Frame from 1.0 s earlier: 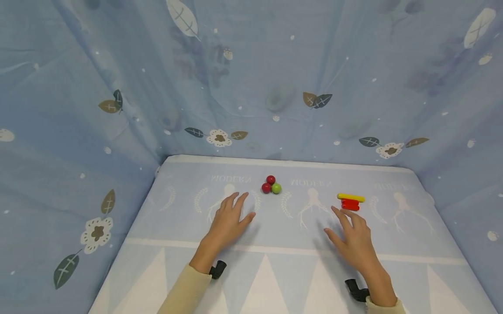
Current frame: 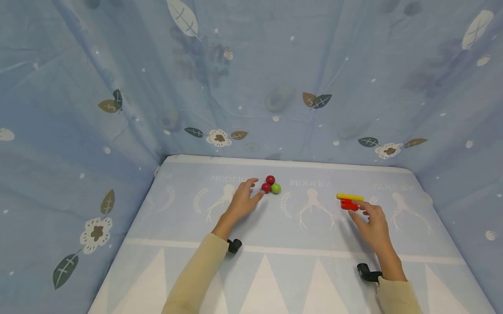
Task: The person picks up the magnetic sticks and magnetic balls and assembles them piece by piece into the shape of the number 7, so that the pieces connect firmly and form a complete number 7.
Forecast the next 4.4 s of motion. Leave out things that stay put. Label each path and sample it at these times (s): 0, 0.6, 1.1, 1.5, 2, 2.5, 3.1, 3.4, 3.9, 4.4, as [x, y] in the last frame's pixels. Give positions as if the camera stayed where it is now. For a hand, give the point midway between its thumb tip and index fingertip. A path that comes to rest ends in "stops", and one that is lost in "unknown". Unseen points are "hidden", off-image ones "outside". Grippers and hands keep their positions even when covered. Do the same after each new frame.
red magnetic ball: [266, 188] [266, 187] [266, 187] [266, 187] [266, 187] [264, 188] [255, 198] [249, 208] [245, 219] [245, 224]
short red magnetic stick: [350, 207] [349, 207] [349, 206] [350, 207] [350, 208] [350, 208] [325, 205] [308, 207] [284, 215] [270, 219]
left hand: [258, 185] [265, 183] [265, 185] [265, 187] [265, 187] [263, 189] [255, 199] [247, 209] [244, 221] [245, 225]
right hand: [351, 208] [354, 204] [353, 207] [352, 209] [353, 210] [352, 211] [327, 208] [310, 210] [286, 217] [271, 222]

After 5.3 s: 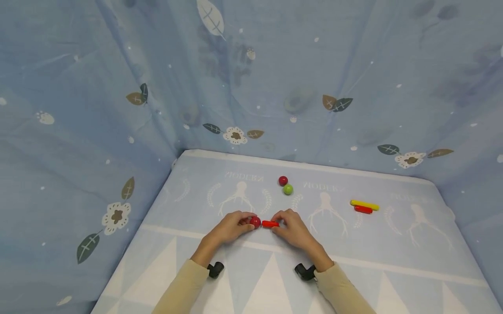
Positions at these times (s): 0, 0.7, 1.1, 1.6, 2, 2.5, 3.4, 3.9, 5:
green magnetic ball: [288, 189] [288, 189] [288, 189] [288, 189] [288, 189] [288, 189] [288, 189] [288, 189] [289, 217]
right hand: [270, 227] [269, 227] [268, 227] [268, 228] [271, 223] [286, 198] [286, 189] [287, 190] [286, 218]

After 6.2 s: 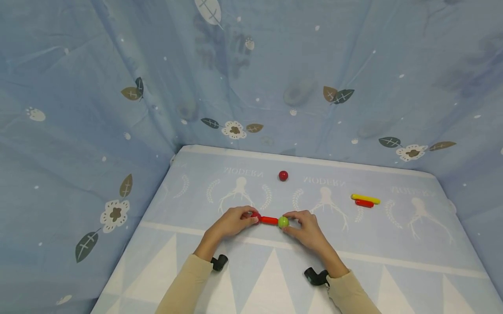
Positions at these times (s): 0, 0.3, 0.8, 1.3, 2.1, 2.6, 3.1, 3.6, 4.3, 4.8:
short red magnetic stick: [364, 203] [364, 203] [364, 203] [364, 203] [365, 203] [364, 204] [364, 205] [350, 206] [313, 216] [280, 236]
right hand: [281, 223] [282, 223] [311, 215] [347, 207] [368, 204] [367, 207] [366, 208] [350, 207] [314, 218] [280, 239]

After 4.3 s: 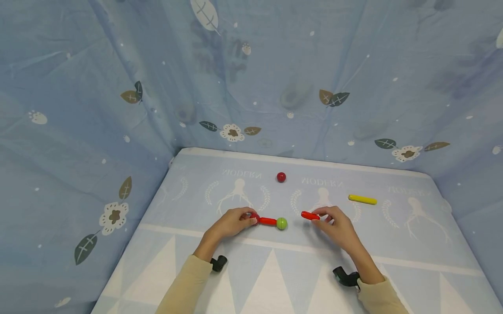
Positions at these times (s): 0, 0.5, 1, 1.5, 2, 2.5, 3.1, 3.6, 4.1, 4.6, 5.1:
short red magnetic stick: [310, 216] [277, 237] [261, 254] stops
right hand: [311, 219] [277, 240] [261, 255] [261, 256] [261, 255] [262, 253] [281, 241] [307, 227] [331, 215] [354, 204] [363, 192]

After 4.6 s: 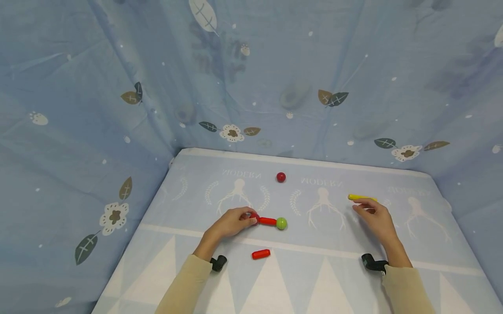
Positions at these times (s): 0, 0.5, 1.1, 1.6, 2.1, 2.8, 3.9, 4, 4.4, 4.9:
long yellow magnetic stick: [362, 199] [362, 199] [362, 198] [362, 198] [356, 195] [333, 203] [293, 231] [290, 234] [282, 243] [280, 245]
right hand: [353, 203] [362, 191] [357, 197] [358, 197] [352, 194] [332, 199] [293, 229] [290, 232] [282, 241] [278, 242]

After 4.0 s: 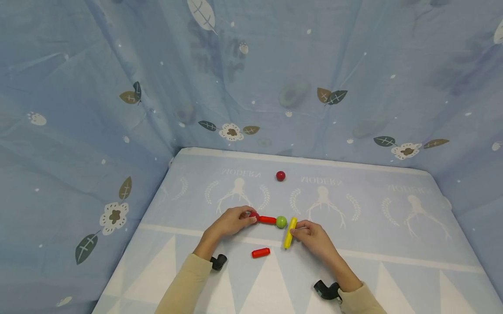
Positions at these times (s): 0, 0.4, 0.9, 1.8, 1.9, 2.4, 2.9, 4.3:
short red magnetic stick: [261, 253] [261, 253] [261, 253] [261, 253] [261, 253] [261, 253] [261, 253] [266, 265]
long yellow magnetic stick: [290, 233] [282, 242] [280, 244] stops
left hand: [254, 219] [255, 219] [255, 219] [255, 218] [255, 219] [255, 217] [254, 231] [265, 265]
right hand: [290, 231] [282, 239] [278, 241] [277, 237] stops

